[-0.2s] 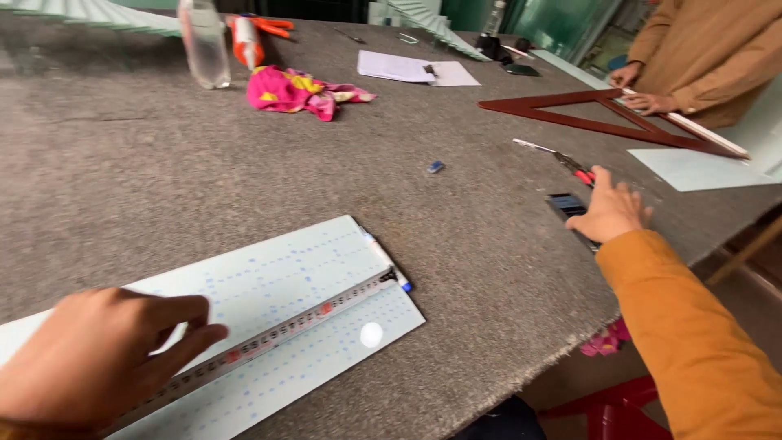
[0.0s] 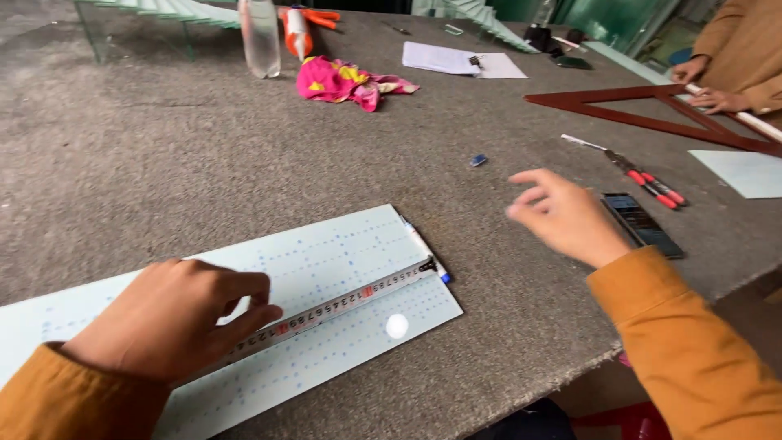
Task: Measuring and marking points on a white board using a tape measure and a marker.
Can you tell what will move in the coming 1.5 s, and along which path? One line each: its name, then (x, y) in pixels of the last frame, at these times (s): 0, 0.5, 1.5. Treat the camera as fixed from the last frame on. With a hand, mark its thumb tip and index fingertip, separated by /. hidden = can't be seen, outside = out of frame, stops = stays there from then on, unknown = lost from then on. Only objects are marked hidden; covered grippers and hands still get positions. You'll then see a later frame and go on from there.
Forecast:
metal tape measure: (305, 319) (299, 319) (178, 349)
white marker with blue end: (424, 249) (427, 247) (442, 208)
left hand: (276, 313)/(252, 318) (285, 329)/(284, 318) outside
right hand: (513, 212)/(516, 186) (421, 235)/(430, 222) (447, 216)/(449, 206)

